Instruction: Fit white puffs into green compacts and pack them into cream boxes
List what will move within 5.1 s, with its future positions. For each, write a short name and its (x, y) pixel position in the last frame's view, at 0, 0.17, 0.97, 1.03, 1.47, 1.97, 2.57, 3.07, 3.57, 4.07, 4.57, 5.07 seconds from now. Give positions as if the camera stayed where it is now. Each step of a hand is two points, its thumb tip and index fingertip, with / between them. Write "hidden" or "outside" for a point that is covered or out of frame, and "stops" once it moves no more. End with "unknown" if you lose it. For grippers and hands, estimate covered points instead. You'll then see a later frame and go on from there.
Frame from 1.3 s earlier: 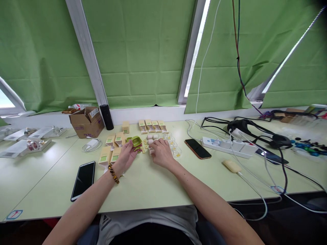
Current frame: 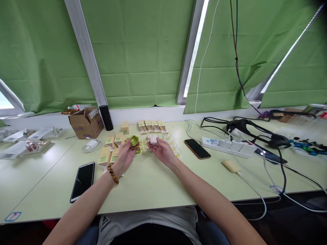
green compact: (134, 141) (135, 141) (140, 145) stops
white puff: (153, 140) (151, 141) (148, 144) (148, 144) (147, 145) (147, 146) (147, 145) (148, 146) (147, 146) (147, 146) (147, 146) (141, 146)
left hand: (130, 139)/(133, 141) (132, 141)/(134, 141) (140, 149)/(138, 140) (140, 149)/(138, 140) (143, 150)/(141, 141) (144, 151)/(142, 142) (144, 150)/(142, 142) (145, 151)/(142, 142) (145, 150)/(142, 142) (144, 150)/(143, 142) (146, 152)/(143, 142) (136, 143)/(142, 147)
right hand: (156, 137)/(152, 140) (153, 141)/(153, 139) (146, 147)/(148, 140) (147, 147)/(148, 140) (146, 148)/(147, 141) (146, 148)/(147, 144) (147, 147)/(147, 143) (146, 148)/(148, 143) (146, 148)/(147, 144) (146, 148)/(146, 144) (145, 148)/(147, 143) (143, 153)/(144, 142)

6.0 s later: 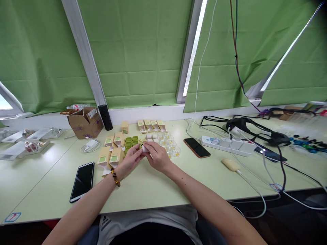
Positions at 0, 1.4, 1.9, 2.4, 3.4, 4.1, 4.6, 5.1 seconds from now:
green compact: (143, 148) (141, 149) (142, 148) (142, 148) (139, 146) (134, 144) stops
clear compact cover: (170, 154) (170, 154) (170, 154) (170, 154) hidden (173, 152) (164, 148) (144, 144)
left hand: (144, 149)/(146, 146) (145, 150)/(147, 148) (143, 149)/(146, 143) (140, 147)/(144, 145) (142, 151)/(139, 141) (138, 144)/(136, 139) (135, 143)/(136, 139) (137, 143)/(139, 140)
right hand: (144, 152)/(141, 145) (145, 153)/(141, 144) (145, 152)/(142, 142) (145, 152)/(143, 145) (150, 149)/(148, 139) (174, 151)/(171, 150) (167, 150)/(168, 151) (146, 144)/(148, 145)

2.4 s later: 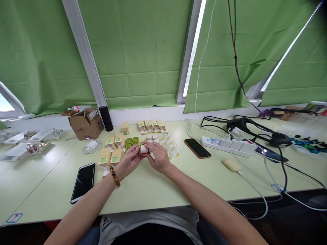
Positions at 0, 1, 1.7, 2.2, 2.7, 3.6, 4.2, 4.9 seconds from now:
green compact: (143, 148) (139, 147) (135, 144) (133, 145) (134, 146) (137, 146) (134, 145) (137, 143)
white puff: (144, 149) hidden hidden hidden hidden hidden (136, 144) (138, 145)
clear compact cover: (170, 156) hidden (174, 153) (164, 149) (145, 145) (148, 145) (153, 142) (147, 149)
left hand: (140, 148)/(145, 146) (143, 152)/(139, 142) (138, 145)/(136, 140) (136, 144)/(136, 140) (138, 144)/(139, 141) (140, 145)/(138, 142) (133, 141)/(134, 141) (134, 142)/(134, 138)
right hand: (145, 153)/(143, 146) (150, 150)/(149, 140) (174, 152)/(171, 151) (167, 151)/(168, 151) (147, 145)/(148, 146) (151, 141)/(151, 140) (159, 135)/(150, 139) (141, 153)/(146, 144)

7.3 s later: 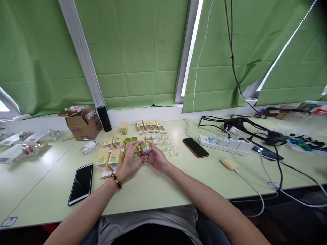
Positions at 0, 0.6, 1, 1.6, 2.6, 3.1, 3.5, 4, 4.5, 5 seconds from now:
green compact: (145, 146) (143, 146) (143, 144) (142, 146) (145, 161) stops
clear compact cover: (146, 150) (145, 149) (144, 146) (143, 150) (145, 165) stops
cream box with green label: (140, 125) (140, 125) (140, 125) (140, 125) (140, 125) (140, 125) (139, 125) (124, 132) (128, 135) (133, 136)
left hand: (145, 155)/(143, 142) (143, 153)/(142, 143) (142, 151)/(139, 141) (142, 152)/(140, 141) (147, 169)/(147, 159) (144, 158)/(145, 155) (138, 148)/(139, 146) (125, 137)/(125, 134) (128, 142)/(128, 134) (134, 144)/(126, 131)
right hand: (150, 142)/(144, 143) (151, 143)/(145, 142) (144, 152)/(144, 139) (145, 152)/(141, 145) (154, 138)/(149, 136) (141, 135)/(142, 138) (145, 133)/(141, 133) (146, 152)/(138, 147) (146, 163)/(139, 162) (147, 146)/(148, 136)

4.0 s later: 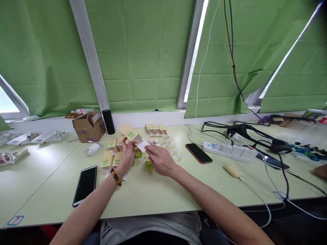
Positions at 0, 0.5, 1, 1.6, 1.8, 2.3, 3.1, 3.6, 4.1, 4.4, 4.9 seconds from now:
cream box with green label: (131, 135) (134, 139) (140, 140) (140, 147) (141, 153) (145, 156) (147, 143) (144, 142) (145, 147) (147, 147) (148, 147)
left hand: (130, 141)/(129, 137) (133, 145)/(132, 137) (138, 147)/(131, 134) (144, 154)/(141, 145) (144, 155)/(139, 146) (141, 159)/(140, 157) (144, 157)/(146, 147) (140, 151)/(140, 142) (141, 151)/(141, 144) stops
right hand: (150, 156)/(142, 150) (149, 167)/(143, 166) (151, 150)/(152, 140) (150, 152)/(152, 141) (151, 157)/(151, 145) (154, 157)/(151, 151) (154, 147)/(155, 143) (153, 148)/(148, 141) (148, 152)/(146, 143) stops

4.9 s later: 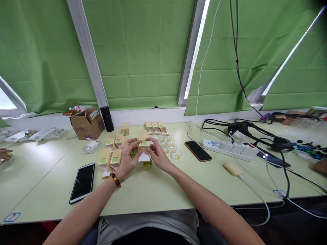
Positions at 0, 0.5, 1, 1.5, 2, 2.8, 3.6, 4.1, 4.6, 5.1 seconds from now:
green compact: (148, 165) (148, 165) (148, 165) (148, 165) (148, 165) (148, 165) (147, 162) (147, 162) (153, 147) (156, 142)
clear compact cover: (148, 168) (148, 168) (148, 168) (148, 168) (148, 168) (148, 168) (147, 168) (148, 167) (153, 151) (156, 146)
cream box with green label: (145, 144) (145, 143) (141, 145) (139, 145) (142, 144) (142, 143) (131, 138) (131, 141) (137, 145) (146, 158)
left hand: (140, 150)/(141, 142) (145, 157)/(142, 138) (139, 150)/(138, 141) (137, 151)/(136, 142) (141, 150)/(139, 143) (142, 151)/(137, 140) (130, 143)/(126, 135) (130, 140)/(131, 137) (139, 152)/(133, 138) (144, 160)/(147, 146)
right hand: (147, 148)/(146, 140) (148, 146)/(147, 139) (146, 150)/(143, 140) (145, 152)/(142, 141) (145, 151)/(145, 141) (146, 150)/(144, 140) (144, 164)/(143, 152) (148, 169)/(144, 157) (151, 152)/(152, 143) (157, 143)/(158, 136)

